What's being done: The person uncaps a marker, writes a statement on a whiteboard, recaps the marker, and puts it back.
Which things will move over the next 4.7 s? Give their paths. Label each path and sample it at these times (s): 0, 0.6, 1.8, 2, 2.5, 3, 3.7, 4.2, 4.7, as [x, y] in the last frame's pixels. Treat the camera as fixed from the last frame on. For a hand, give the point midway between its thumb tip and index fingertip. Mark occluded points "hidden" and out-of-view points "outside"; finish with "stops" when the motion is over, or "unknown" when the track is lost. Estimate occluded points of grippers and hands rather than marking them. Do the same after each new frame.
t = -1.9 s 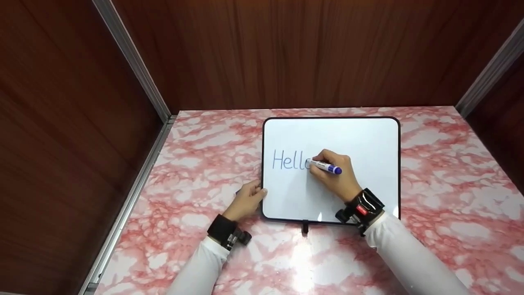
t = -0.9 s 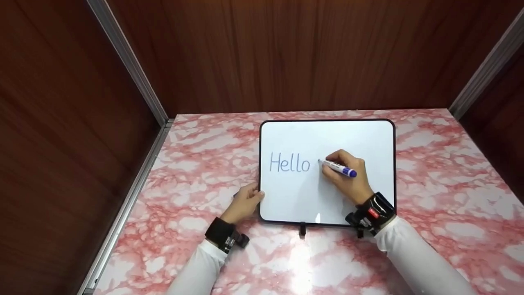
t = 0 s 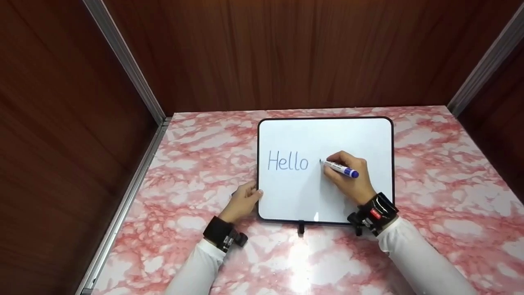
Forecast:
white and blue marker: [341, 169] [340, 174] [345, 168] [345, 170] [346, 173] [349, 167] [353, 165] [352, 165] [351, 172]
right hand: [330, 161] [330, 168] [334, 161] [334, 164] [335, 167] [338, 161] [341, 157] [342, 159] [341, 165]

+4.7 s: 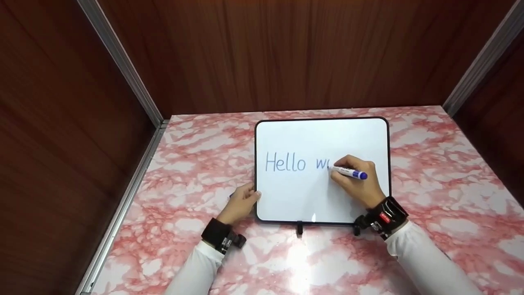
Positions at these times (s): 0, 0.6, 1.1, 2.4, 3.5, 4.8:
white and blue marker: [348, 172] [355, 170] [354, 166] [361, 167] [359, 174] [364, 166]
right hand: [338, 166] [344, 165] [343, 159] [348, 159] [347, 167] [352, 159]

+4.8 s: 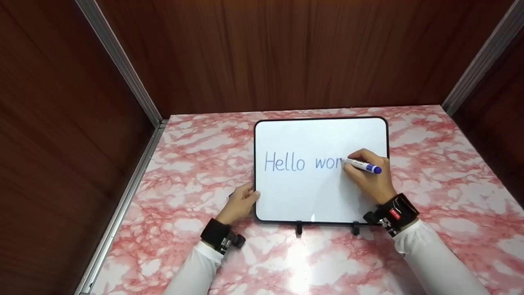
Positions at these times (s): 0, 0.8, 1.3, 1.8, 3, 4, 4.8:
white and blue marker: [363, 166] [366, 161] [365, 160] [365, 165] [367, 170] [376, 167] [371, 170]
right hand: [351, 158] [355, 152] [353, 153] [353, 158] [356, 165] [364, 160] [358, 164]

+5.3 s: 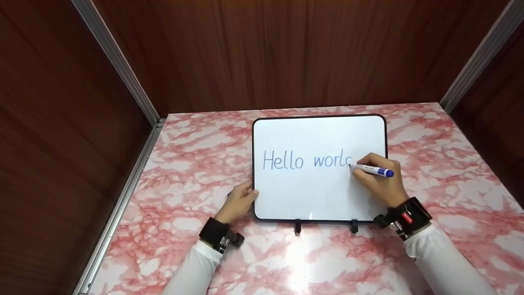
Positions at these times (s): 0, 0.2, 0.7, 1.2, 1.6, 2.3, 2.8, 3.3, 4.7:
white and blue marker: [373, 170] [374, 169] [378, 164] [376, 159] [375, 160] [374, 166] [374, 170] [382, 165] [384, 167]
right hand: [361, 165] [362, 164] [365, 158] [364, 152] [363, 154] [362, 161] [362, 165] [369, 157] [372, 160]

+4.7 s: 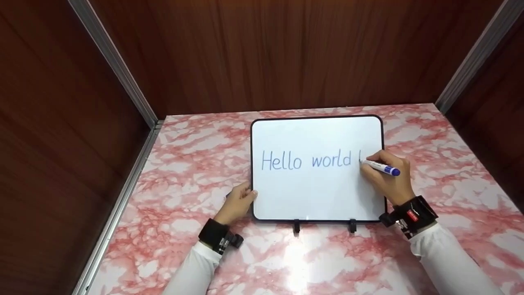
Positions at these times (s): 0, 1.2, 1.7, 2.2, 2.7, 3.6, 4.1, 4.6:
white and blue marker: [381, 167] [382, 173] [381, 172] [381, 173] [382, 173] [382, 178] [373, 186] [367, 194]
left hand: [262, 186] [262, 185] [263, 186] [263, 187] [263, 188] [263, 187] [256, 180] [243, 171]
right hand: [370, 160] [370, 165] [369, 165] [370, 165] [370, 165] [368, 171] [359, 180] [352, 188]

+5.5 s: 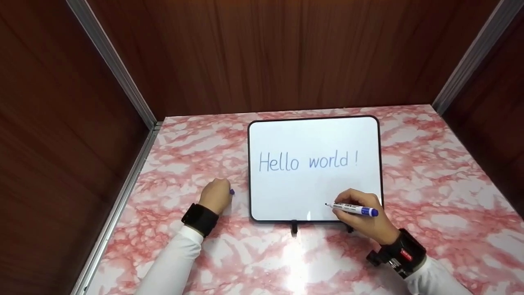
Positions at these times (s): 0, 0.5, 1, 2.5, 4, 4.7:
white and blue marker: [354, 209] [349, 212] [346, 208] [334, 210] [328, 218] [335, 214]
blue marker cap: [232, 192] [233, 181] [264, 184] [302, 210] [308, 217] [312, 212]
left hand: [233, 192] [238, 181] [271, 184] [307, 209] [308, 211] [313, 207]
right hand: [339, 205] [335, 208] [337, 202] [334, 209] [325, 219] [333, 212]

